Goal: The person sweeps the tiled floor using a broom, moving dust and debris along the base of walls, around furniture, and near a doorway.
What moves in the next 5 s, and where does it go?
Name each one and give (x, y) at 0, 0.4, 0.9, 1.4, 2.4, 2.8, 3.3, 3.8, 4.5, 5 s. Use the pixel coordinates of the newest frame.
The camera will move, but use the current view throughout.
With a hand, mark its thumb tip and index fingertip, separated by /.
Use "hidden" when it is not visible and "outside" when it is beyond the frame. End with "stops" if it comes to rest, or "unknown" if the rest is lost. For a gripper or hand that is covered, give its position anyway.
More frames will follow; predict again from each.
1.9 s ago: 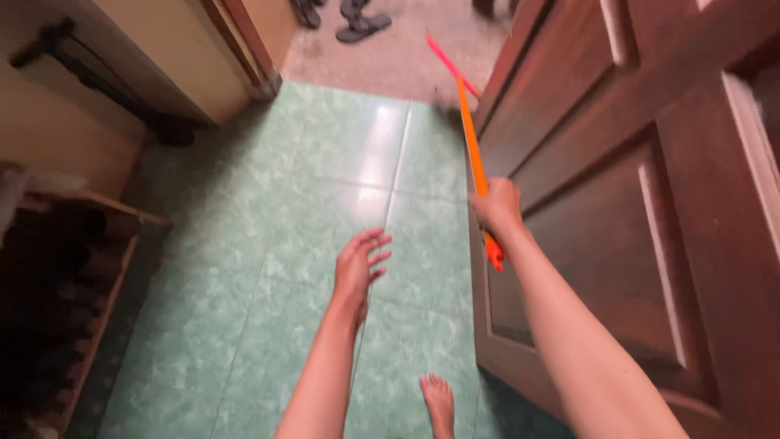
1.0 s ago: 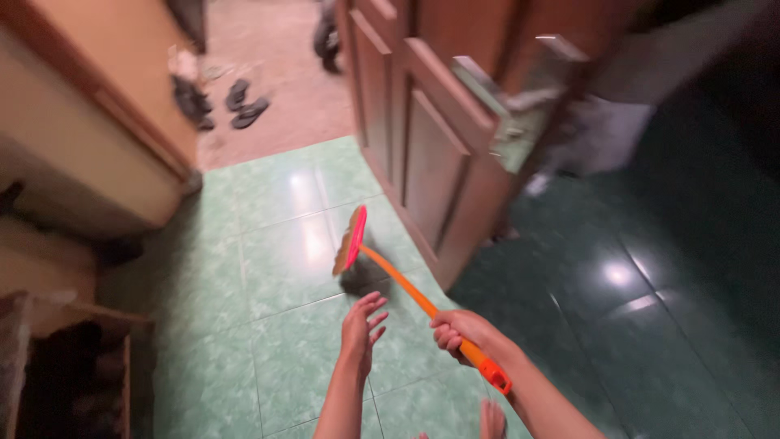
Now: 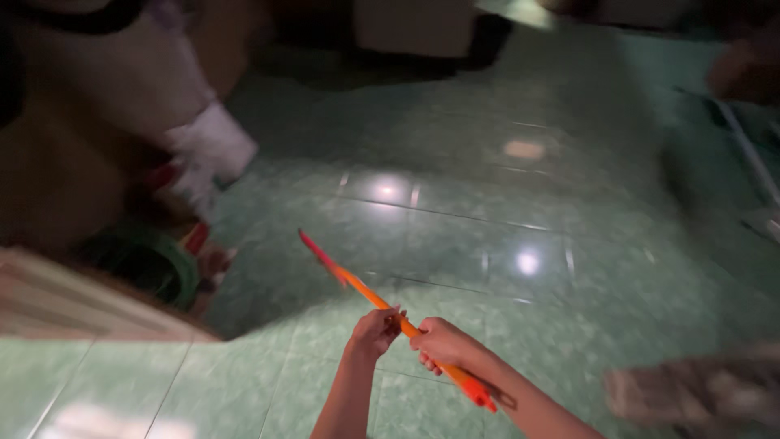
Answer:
orange-handled broom with pink head: (378, 301) (448, 287) (602, 413) outside outside outside outside outside outside outside
left hand: (394, 308)/(392, 310) (459, 305)/(460, 301) (606, 427)/(598, 421) outside outside outside outside outside outside outside
right hand: (410, 344)/(417, 347) (462, 376)/(471, 363) outside outside outside outside outside outside outside outside

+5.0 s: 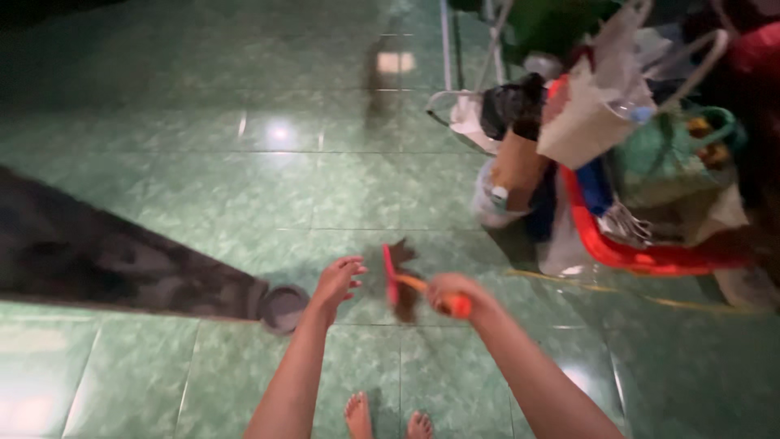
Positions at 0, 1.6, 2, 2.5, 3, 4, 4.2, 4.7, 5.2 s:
orange-handled broom with pink head: (417, 284) (418, 198) (359, 142) (444, 153) (405, 66) (388, 48) (394, 74) (341, 23) (393, 55)
left hand: (355, 264)/(361, 260) (308, 173)/(315, 173) (320, 158)/(327, 159) (355, 140)/(361, 142) (345, 101)/(350, 105) (300, 68)/(306, 73) (294, 68)/(300, 73) (296, 54)/(301, 59) (296, 28)/(302, 33)
right hand: (439, 290)/(436, 294) (408, 227)/(411, 229) (392, 172)/(391, 173) (433, 182)/(434, 183) (435, 88)/(438, 87) (404, 75)/(403, 78) (395, 101)/(401, 103) (377, 34)/(379, 36) (395, 77)/(397, 77)

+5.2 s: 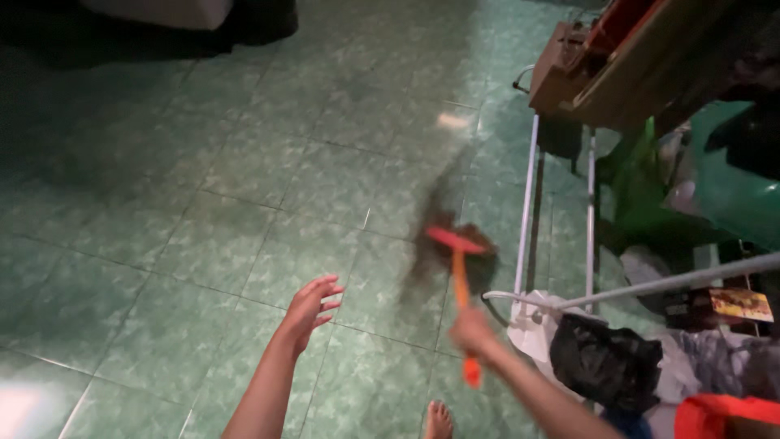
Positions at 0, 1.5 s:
orange-handled broom with pink head: (461, 285) (441, 189)
left hand: (327, 285)/(336, 279) (394, 218)/(400, 216)
right hand: (457, 326)/(460, 322) (458, 244)/(460, 223)

